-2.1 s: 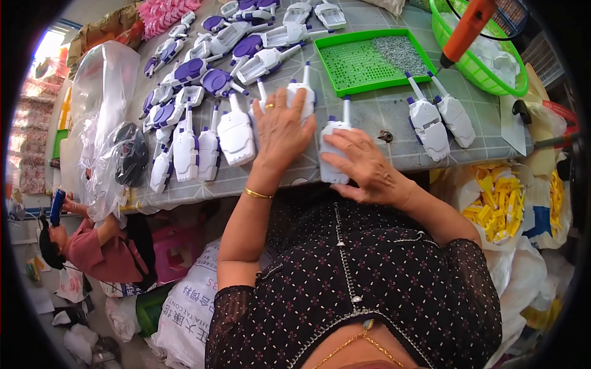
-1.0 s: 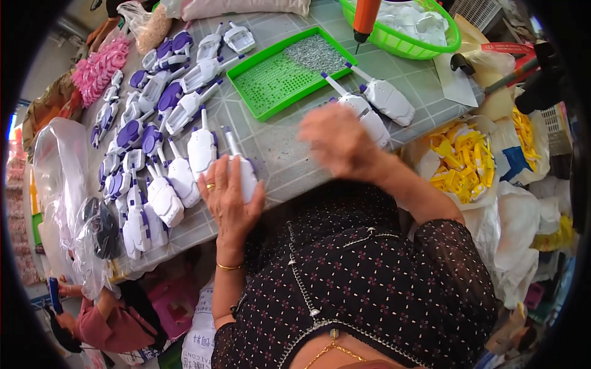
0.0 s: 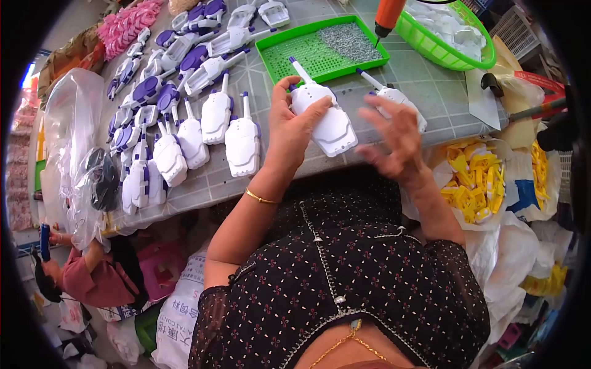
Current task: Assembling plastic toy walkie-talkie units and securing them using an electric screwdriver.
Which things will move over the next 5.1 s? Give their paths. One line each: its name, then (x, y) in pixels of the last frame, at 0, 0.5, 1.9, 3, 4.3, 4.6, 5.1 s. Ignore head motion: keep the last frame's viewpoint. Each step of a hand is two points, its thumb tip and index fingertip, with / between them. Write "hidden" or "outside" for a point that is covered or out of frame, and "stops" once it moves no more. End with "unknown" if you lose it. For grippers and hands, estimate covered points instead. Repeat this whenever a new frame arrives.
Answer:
orange electric screwdriver: (389, 12) (389, 12) (389, 12) (389, 12) (389, 12) outside (401, 43)
white and purple toy walkie-talkie: (324, 119) (311, 130) (303, 139) (275, 120) (269, 123) stops
white and purple toy walkie-talkie: (403, 109) (403, 109) (403, 109) (364, 125) (340, 125) stops
left hand: (329, 101)/(303, 79) (319, 126)/(289, 88) (302, 145)/(272, 119) (298, 149)/(286, 122) (358, 147)/(336, 131) (364, 147)/(336, 130) (374, 146)/(346, 101)
right hand: (363, 138)/(367, 105) (331, 175)/(324, 129) (327, 148)/(321, 121) (361, 143)/(367, 102) (385, 9)/outside outside outside

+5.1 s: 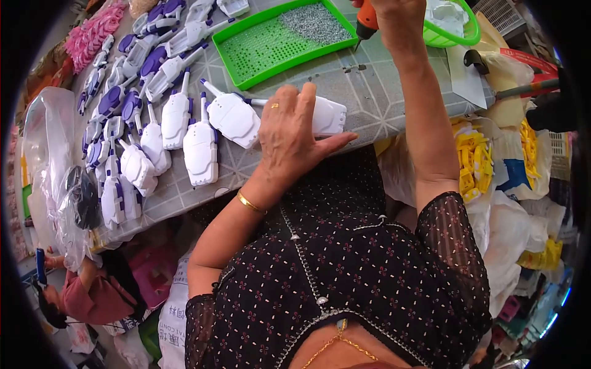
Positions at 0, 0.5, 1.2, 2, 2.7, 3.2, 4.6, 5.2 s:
orange electric screwdriver: (368, 17) outside (395, 10) outside outside outside (367, 48) (382, 55)
white and purple toy walkie-talkie: (312, 116) (315, 114) (302, 107) stops
left hand: (347, 135)/(311, 88) (343, 131)/(327, 98) (336, 128)/(316, 88) (338, 131)/(316, 92) (338, 132)/(316, 91) (336, 131)/(314, 92) (338, 133)/(319, 93) (340, 134)/(321, 95)
right hand: outside outside (358, 9)/(360, 9) outside outside outside (374, 40)/(378, 60) (367, 66)/(377, 80)

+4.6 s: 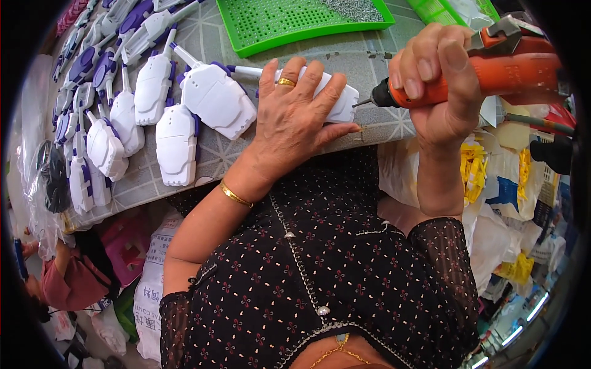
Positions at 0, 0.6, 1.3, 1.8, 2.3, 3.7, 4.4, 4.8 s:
orange electric screwdriver: (485, 76) (492, 90) (473, 32) (459, 5) outside outside outside outside
white and purple toy walkie-talkie: (218, 101) (218, 101) (218, 101) (218, 101) (218, 101) (272, 97) (276, 91) (277, 94)
white and purple toy walkie-talkie: (319, 95) (318, 95) (165, 125) outside hidden hidden hidden hidden
left hand: (352, 127)/(340, 77) (353, 128)/(341, 80) (234, 148)/(115, 119) (145, 366)/outside (166, 357)/(167, 360) (280, 125)/(294, 74) (285, 122)/(291, 63) (292, 121)/(282, 64)
right hand: (463, 53)/(449, 72) (448, 80)/(438, 93) (467, 17)/(457, 16) unknown

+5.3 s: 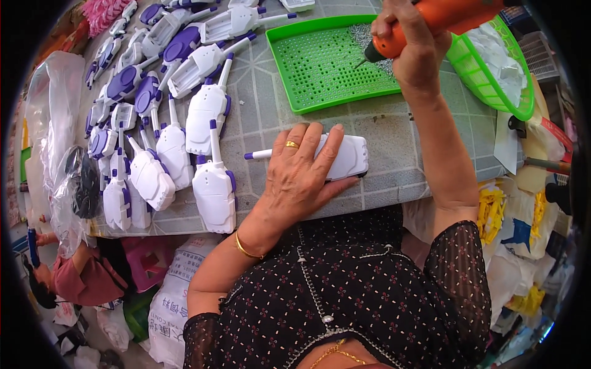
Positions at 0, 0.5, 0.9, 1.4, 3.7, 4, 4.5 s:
orange electric screwdriver: (436, 18) (490, 136) (477, 136) (469, 136) (484, 51) outside outside
white and purple toy walkie-talkie: (214, 196) (214, 196) (214, 196) (214, 196) (216, 202) (263, 194) (309, 166)
left hand: (347, 180)/(339, 128) (345, 174)/(338, 127) (345, 174)/(338, 130) (345, 175)/(339, 129) (205, 217)/(223, 193) (242, 199)/(267, 171) (311, 190)/(307, 141)
right hand: outside (505, 109)/(476, 92) (489, 117)/(462, 101) (475, 118)/(449, 101) (432, 35)/(436, 32) outside outside

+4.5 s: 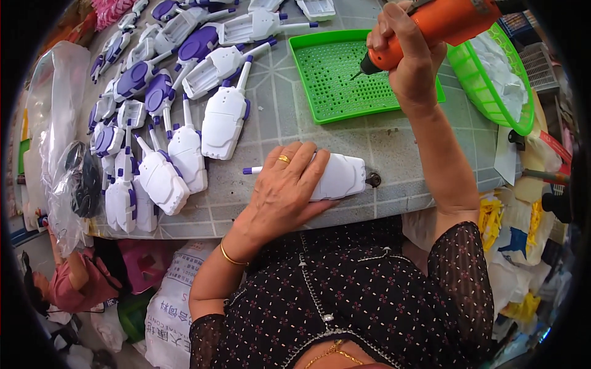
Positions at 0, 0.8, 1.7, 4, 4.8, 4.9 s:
orange electric screwdriver: (436, 26) (423, 27) (459, 117) (431, 24) (446, 12) (439, 11)
white and purple toy walkie-talkie: (325, 176) (322, 169) (317, 157) hidden hidden hidden
left hand: (326, 200)/(326, 153) (327, 189)/(317, 143) (329, 178)/(314, 132) outside (158, 199)/(165, 162) (162, 204)/(165, 164)
right hand: (412, 19)/(409, 12) (391, 15)/(393, 14) (468, 95)/(435, 81) (415, 30)/(406, 30) outside/(407, 1) outside/(400, 1)

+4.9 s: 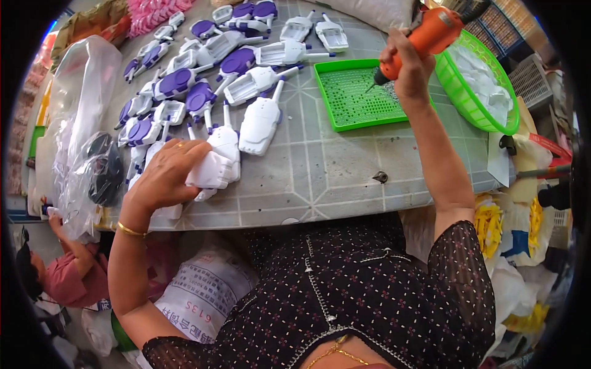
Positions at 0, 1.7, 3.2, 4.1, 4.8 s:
orange electric screwdriver: (426, 40) (419, 78) (405, 96) (415, 115) (412, 119)
white and purple toy walkie-talkie: (203, 169) (317, 158) (321, 159) (317, 155) (318, 155)
left hand: (196, 185)/(207, 149) (328, 176)/(319, 135) (327, 175)/(321, 134) (339, 176)/(338, 163) (338, 170)/(334, 168)
right hand: (390, 33)/(399, 35) (414, 63)/(400, 66) (407, 81)/(387, 80) (452, 97)/(417, 88) (448, 103)/(414, 93)

